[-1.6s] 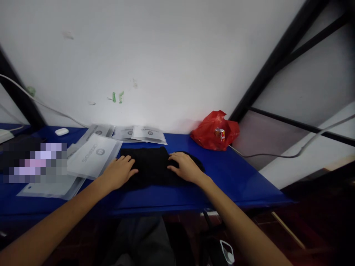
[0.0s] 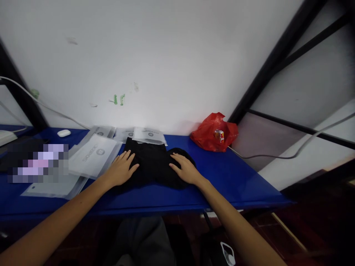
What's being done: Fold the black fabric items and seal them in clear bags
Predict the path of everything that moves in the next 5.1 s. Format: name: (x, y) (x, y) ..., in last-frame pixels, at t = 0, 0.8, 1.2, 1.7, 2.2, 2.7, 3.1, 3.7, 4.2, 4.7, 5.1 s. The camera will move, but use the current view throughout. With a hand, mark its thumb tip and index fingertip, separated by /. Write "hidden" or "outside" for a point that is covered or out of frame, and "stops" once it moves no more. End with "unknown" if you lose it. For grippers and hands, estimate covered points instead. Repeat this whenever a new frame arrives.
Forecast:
black fabric item: (153, 165) (152, 165) (151, 167) (152, 167) (152, 165) (152, 169) (152, 166) (153, 170) (151, 173) (144, 170) (149, 170)
left hand: (138, 164)/(135, 154) (116, 186)/(121, 188) (118, 166)/(120, 168) (124, 163)/(127, 163) (119, 177)/(125, 178) (121, 172)/(124, 172) (126, 156)/(128, 154) (134, 173)/(128, 170) (124, 171)/(120, 172) (117, 151)/(112, 154) (134, 147)/(129, 145)
right hand: (171, 164)/(169, 156) (185, 183)/(177, 182) (185, 171)/(183, 174) (178, 169)/(174, 165) (183, 181)/(174, 175) (187, 175)/(179, 175) (175, 157)/(173, 152) (175, 162)/(174, 154) (174, 161)/(175, 157) (171, 164)/(169, 157) (168, 170)/(166, 161)

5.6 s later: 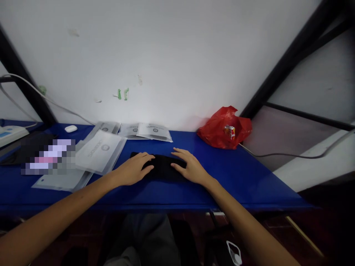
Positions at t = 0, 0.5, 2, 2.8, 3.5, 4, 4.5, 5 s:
black fabric item: (161, 167) (149, 166) (159, 164) (162, 164) (159, 169) (150, 167) (144, 165) (177, 163)
frosted clear zip bag with logo: (100, 151) (100, 151) (100, 151) (100, 151) (100, 151) (100, 151) (95, 149) (129, 156)
left hand: (153, 166)/(156, 160) (138, 164)/(134, 161) (168, 185)/(168, 167) (161, 172)/(164, 171) (153, 172)/(157, 167) (126, 157)/(129, 156) (112, 158)/(114, 160) (127, 165)/(133, 165)
right hand: (172, 165)/(168, 155) (156, 173)/(151, 165) (182, 166)/(181, 157) (173, 180)/(168, 178) (170, 179)/(164, 172) (158, 172)/(150, 161) (149, 167)/(143, 158) (180, 164)/(177, 157)

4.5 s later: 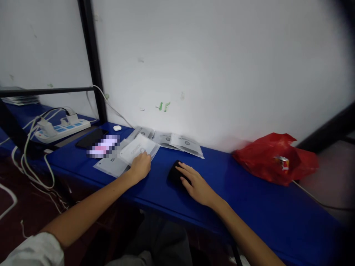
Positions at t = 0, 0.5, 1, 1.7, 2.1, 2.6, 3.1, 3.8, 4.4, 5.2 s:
black fabric item: (177, 174) (211, 182) (234, 197) (223, 191) (223, 191) (219, 186) (217, 182) (218, 185) (192, 188) (188, 186)
frosted clear zip bag with logo: (138, 149) (167, 162) (189, 174) (181, 171) (180, 171) (179, 170) (181, 170) (175, 165) (181, 165) (180, 162)
left hand: (148, 160)/(148, 162) (163, 170)/(167, 171) (175, 172)/(177, 174) (166, 170)/(170, 169) (165, 171)/(169, 169) (165, 171)/(170, 170) (167, 170)/(169, 171) (163, 167)/(167, 168) (178, 167)/(173, 170) (183, 169)/(182, 172)
right hand: (181, 178)/(175, 167) (214, 184)/(210, 176) (190, 196)/(179, 184) (218, 191)/(216, 190) (217, 209)/(218, 187) (223, 200)/(216, 180) (215, 192)/(212, 173) (226, 196)/(212, 175) (200, 200)/(187, 179) (199, 197)/(185, 171)

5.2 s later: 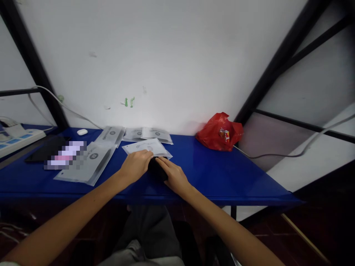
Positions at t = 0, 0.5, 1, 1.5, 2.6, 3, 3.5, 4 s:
frosted clear zip bag with logo: (148, 150) (147, 152) (145, 155) (154, 158) (151, 160) (151, 161) (153, 163) (154, 160)
left hand: (151, 156)/(151, 159) (157, 161)/(161, 163) (150, 163)/(157, 160) (141, 164)/(150, 160) (141, 175)/(147, 170) (135, 176)/(141, 173) (145, 165)/(149, 165) (141, 164)/(144, 166)
right hand: (169, 176)/(155, 158) (160, 165)/(151, 159) (152, 165)/(147, 161) unknown

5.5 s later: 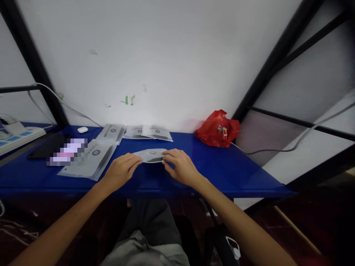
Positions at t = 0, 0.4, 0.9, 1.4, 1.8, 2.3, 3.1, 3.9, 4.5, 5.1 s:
frosted clear zip bag with logo: (152, 155) (152, 155) (152, 153) (153, 157) (156, 160) (151, 162) (109, 132) (111, 133) stops
left hand: (139, 161)/(143, 162) (139, 158)/(143, 160) (132, 161)/(132, 154) (138, 167)/(139, 166) (135, 157)/(136, 154) (128, 157)/(131, 160) (92, 132)/(92, 132) (112, 148)/(113, 132) (117, 139)/(115, 129) (121, 133)/(115, 126)
right hand: (164, 162)/(161, 163) (165, 161)/(163, 162) (175, 161)/(173, 157) (175, 159)/(175, 156) (175, 154)/(177, 156) (174, 152)/(173, 155) (126, 119)/(126, 119) (158, 143)/(156, 142) (161, 147)/(159, 147) (162, 145)/(160, 142)

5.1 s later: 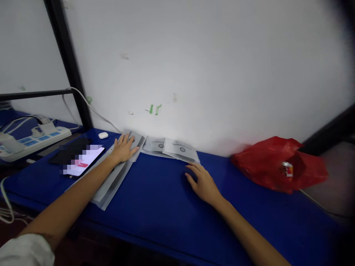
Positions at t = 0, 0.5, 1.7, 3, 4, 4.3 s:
frosted zip bag with dark contents: (181, 151) (181, 151) (173, 176) (162, 173) (173, 173) (176, 179)
left hand: (138, 147)/(134, 137) (137, 146)/(133, 137) (158, 184)/(162, 183) (183, 201)/(182, 196) (146, 175)/(147, 177) (155, 198)/(151, 199)
right hand: (187, 174)/(184, 167) (190, 168)/(188, 162) (193, 198)/(190, 194) (192, 196)/(188, 197) (203, 194)/(196, 193) (213, 192)/(208, 188)

